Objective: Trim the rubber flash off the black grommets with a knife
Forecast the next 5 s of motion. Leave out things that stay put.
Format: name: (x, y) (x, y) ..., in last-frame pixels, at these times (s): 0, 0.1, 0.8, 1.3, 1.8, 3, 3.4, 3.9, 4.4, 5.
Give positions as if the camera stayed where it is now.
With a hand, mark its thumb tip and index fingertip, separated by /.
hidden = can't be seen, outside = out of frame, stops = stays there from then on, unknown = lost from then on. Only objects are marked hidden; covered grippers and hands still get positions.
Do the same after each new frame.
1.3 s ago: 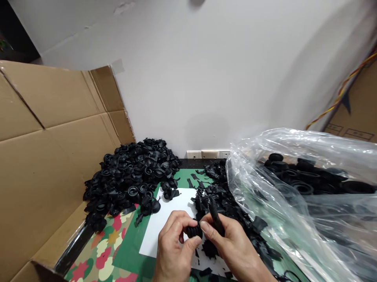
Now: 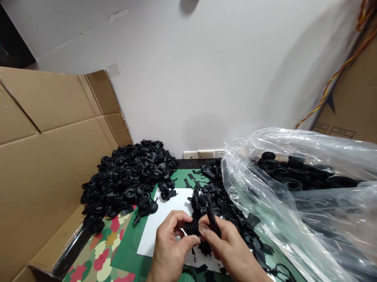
black-handled trimming tool: (213, 222) (213, 222) (227, 208) (233, 212) (233, 218) (225, 210) (227, 211) (227, 213) (212, 222) (214, 222)
left hand: (195, 237)/(192, 221) (194, 234)/(190, 221) (187, 228)/(188, 229) (190, 228)/(192, 231) (192, 229)/(196, 234) (189, 228)/(190, 229) (188, 231)/(190, 228) (191, 234)/(191, 226) (194, 236)/(191, 225) (196, 235)/(190, 222)
right hand: (197, 225)/(202, 234) (197, 222)/(202, 234) (213, 206)/(207, 211) (211, 218)/(212, 216) (207, 222)/(205, 223) (207, 212)/(207, 220) (209, 211)/(207, 215) (205, 216)/(203, 218) (196, 224)/(204, 237) (198, 224)/(204, 239)

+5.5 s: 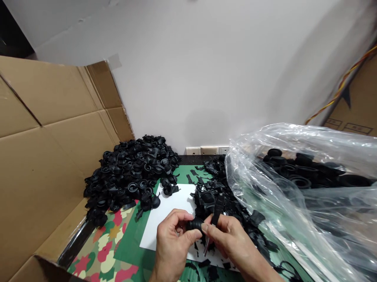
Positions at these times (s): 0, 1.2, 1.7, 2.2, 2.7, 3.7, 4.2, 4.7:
ribbed black rubber grommet: (195, 226) (194, 225) (193, 225) (191, 224) (187, 222) (195, 223) (194, 220) (191, 223)
left hand: (198, 231)/(194, 221) (195, 230)/(192, 222) (194, 230)/(193, 223) (192, 230)/(190, 222) (189, 228)/(186, 220) (202, 231)/(202, 214) (199, 220)/(193, 213) (197, 222)/(196, 223)
right hand: (199, 222)/(206, 236) (196, 221)/(205, 236) (196, 222)/(205, 235) (196, 220)/(204, 234) (199, 218)/(199, 230) (199, 220)/(205, 230) (202, 213)/(209, 226) (199, 215)/(202, 224)

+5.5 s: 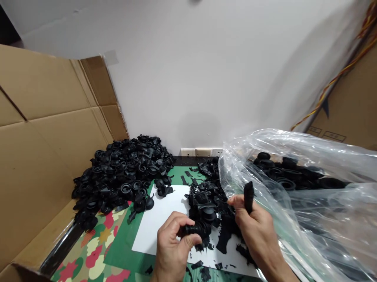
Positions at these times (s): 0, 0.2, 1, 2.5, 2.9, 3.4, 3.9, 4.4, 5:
black-handled trimming tool: (248, 200) (255, 205) (230, 220) (225, 218) (225, 222) (218, 217) (223, 214) (222, 210) (214, 212)
ribbed black rubber grommet: (192, 230) (190, 228) (184, 231) (184, 230) (185, 231) (186, 234) (185, 227) (184, 225) (184, 223)
left hand: (199, 232)/(196, 228) (197, 231)/(194, 224) (195, 231)/(194, 229) (193, 230)/(194, 227) (198, 230)/(195, 228) (194, 228)/(194, 230) (189, 229)/(190, 225) (189, 228)/(188, 222) (191, 229)/(186, 217)
right hand: (234, 193)/(229, 203) (237, 198)/(225, 207) (205, 222)/(203, 222) (202, 221)/(199, 219) (200, 223)/(198, 225) (197, 226)/(197, 236) (205, 211)/(203, 219) (206, 210)/(207, 225) (198, 217)/(199, 227)

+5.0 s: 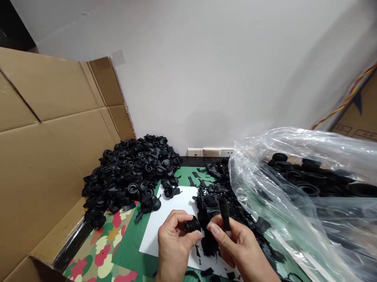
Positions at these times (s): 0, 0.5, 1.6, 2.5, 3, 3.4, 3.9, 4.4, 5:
black-handled trimming tool: (225, 217) (223, 220) (223, 215) (219, 220) (231, 216) (227, 215) (226, 217) (230, 213) (229, 210)
ribbed black rubber grommet: (193, 226) (191, 225) (200, 225) (196, 222) (205, 223) (203, 226) (201, 227) (184, 222) (182, 221)
left hand: (200, 232)/(194, 220) (199, 232)/(192, 217) (205, 234)/(199, 218) (192, 209)/(201, 226) (209, 240)/(196, 213) (208, 239)/(203, 215) (207, 235)/(198, 216) (183, 220)/(190, 212) (183, 220)/(190, 213)
right hand: (208, 221)/(209, 232) (204, 223)/(206, 230) (208, 220)/(214, 236) (201, 234)/(201, 224) (212, 219)/(213, 228) (210, 222)/(210, 231) (209, 224)/(210, 232) (217, 215)/(207, 220) (224, 211)/(208, 212)

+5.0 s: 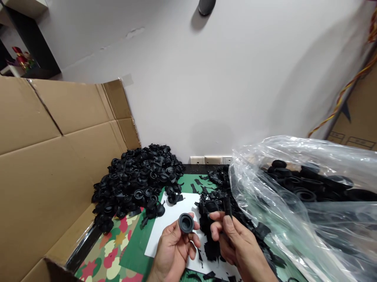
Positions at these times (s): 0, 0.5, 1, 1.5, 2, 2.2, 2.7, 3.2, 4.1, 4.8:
black-handled trimming tool: (228, 213) (216, 222) (346, 200) (216, 201) (246, 188) (246, 199) (226, 244) (225, 193) (243, 185) (209, 199)
ribbed black rubber grommet: (186, 223) (205, 221) hidden hidden hidden hidden hidden hidden hidden hidden
black grommets joined by rubber flash: (211, 208) (211, 208) (211, 208) (211, 220) (211, 210) (201, 211) (188, 212) (200, 206) (201, 211) (204, 220)
right hand: (223, 213)/(210, 216) (214, 225)/(211, 228) (290, 198)/(287, 186) (215, 203)/(209, 201) (227, 191)/(230, 193) (228, 200)/(230, 206) (213, 235)/(215, 248) (209, 193)/(209, 198) (216, 185)/(210, 181) (207, 200)/(210, 204)

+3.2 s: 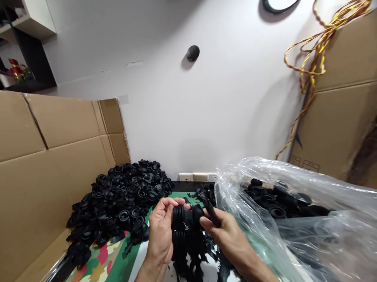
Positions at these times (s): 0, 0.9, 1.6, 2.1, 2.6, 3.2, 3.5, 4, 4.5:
black-handled trimming tool: (212, 214) (226, 205) (198, 220) (188, 222) (212, 220) (203, 248) (207, 236) (196, 255) (208, 209)
black grommets joined by rubber flash: (188, 227) (189, 233) (192, 242) (183, 239) (191, 241) (188, 238) (190, 241) (186, 237) (204, 260)
left hand: (176, 201)/(177, 207) (189, 221)/(186, 224) (196, 217)/(190, 226) (192, 235)/(188, 246) (181, 231)/(182, 243) (196, 241)/(192, 250) (193, 237)/(191, 246) (191, 238)/(188, 249) (192, 245)/(190, 261)
right hand: (198, 214)/(198, 219) (204, 205)/(198, 202) (196, 222)/(199, 226) (194, 227)/(191, 226) (202, 216)/(206, 223) (199, 241)/(199, 253) (197, 235)/(202, 248) (200, 243)/(193, 247) (213, 218)/(209, 219)

